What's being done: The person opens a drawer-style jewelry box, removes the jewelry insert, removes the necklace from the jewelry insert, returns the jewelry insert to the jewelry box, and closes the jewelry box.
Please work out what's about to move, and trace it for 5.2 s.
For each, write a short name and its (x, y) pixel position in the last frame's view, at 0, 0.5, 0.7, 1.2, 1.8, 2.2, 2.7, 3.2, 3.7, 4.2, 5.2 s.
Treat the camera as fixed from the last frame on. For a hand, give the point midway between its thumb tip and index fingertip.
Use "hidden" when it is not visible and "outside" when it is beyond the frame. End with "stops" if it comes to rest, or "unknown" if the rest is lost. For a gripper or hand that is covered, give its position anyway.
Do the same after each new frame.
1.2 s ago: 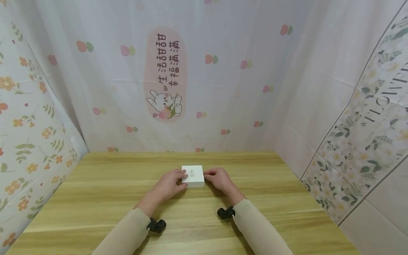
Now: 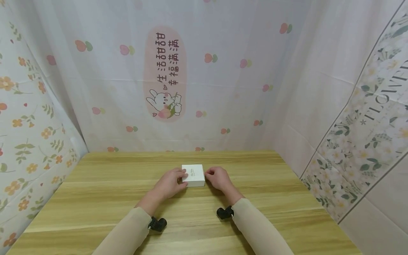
right hand: (207, 176) (207, 176) (208, 176) (209, 176) (209, 176) (210, 176) (211, 176) (212, 176) (212, 176) (214, 176) (217, 176)

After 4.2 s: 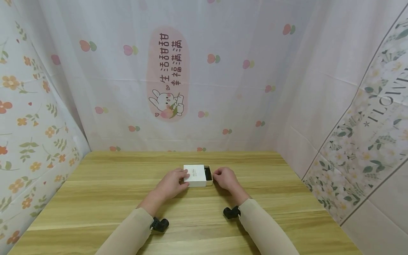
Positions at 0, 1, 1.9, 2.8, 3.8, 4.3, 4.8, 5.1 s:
right hand: (215, 177) (219, 177) (221, 176) (223, 176) stops

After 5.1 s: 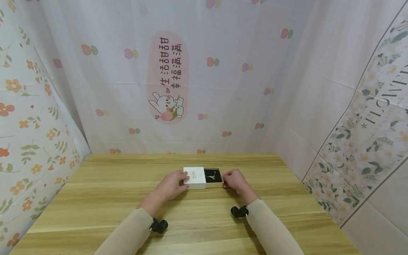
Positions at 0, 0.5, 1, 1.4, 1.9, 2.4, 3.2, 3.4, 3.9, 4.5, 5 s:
right hand: (225, 179) (227, 177) (221, 172) (220, 175) (220, 175) (221, 175) (222, 173) (222, 173) (222, 169) (221, 167) (221, 174)

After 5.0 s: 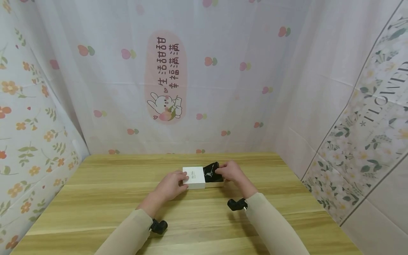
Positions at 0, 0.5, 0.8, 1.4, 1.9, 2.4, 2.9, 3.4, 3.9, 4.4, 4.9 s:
black square jewelry insert: (212, 173) (213, 171) (214, 164) (212, 156) (207, 152) (201, 151) (198, 152) stops
silver pendant necklace: (210, 174) (212, 171) (212, 165) (210, 158) (206, 154) (202, 154) stops
left hand: (190, 183) (190, 183) (190, 184) (190, 184) (190, 183) (190, 183) (189, 184) (188, 178) (182, 161) (195, 156) (202, 159)
right hand: (220, 173) (222, 167) (222, 163) (222, 155) (217, 151) (211, 151) (208, 152) stops

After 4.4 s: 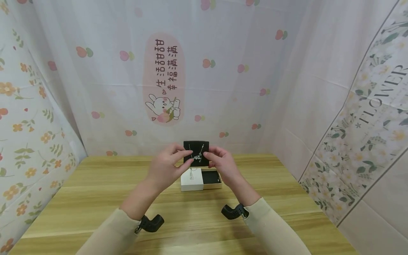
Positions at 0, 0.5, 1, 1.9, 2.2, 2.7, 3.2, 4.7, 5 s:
black square jewelry insert: (196, 154) (196, 153) (196, 155) (197, 157) (195, 158) (195, 158) (195, 158) (196, 163) (197, 165)
silver pendant necklace: (198, 157) (199, 157) (199, 159) (199, 151) (198, 145) (193, 136) (180, 133) (160, 135) (159, 134)
left hand: (194, 157) (200, 161) (199, 163) (198, 153) (198, 144) (192, 133) (179, 127) (160, 132) (158, 131)
right hand: (206, 153) (205, 153) (204, 155) (205, 156) (204, 157) (205, 157) (205, 157) (206, 161) (207, 162)

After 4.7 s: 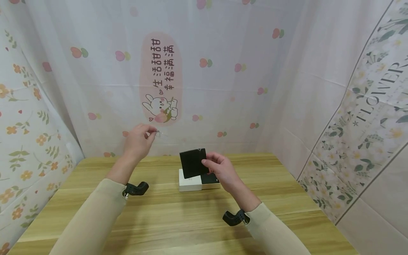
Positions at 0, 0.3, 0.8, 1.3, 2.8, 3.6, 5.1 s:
black square jewelry insert: (194, 163) (195, 165) (197, 162) (197, 161) (199, 162) stops
silver pendant necklace: (157, 135) (157, 135) (154, 134) (152, 139) (143, 158) (147, 179) (149, 185)
left hand: (157, 132) (155, 131) (152, 131) (151, 137) (142, 155) (147, 172) (148, 184)
right hand: (204, 161) (204, 162) (207, 159) (208, 159) (210, 159) stops

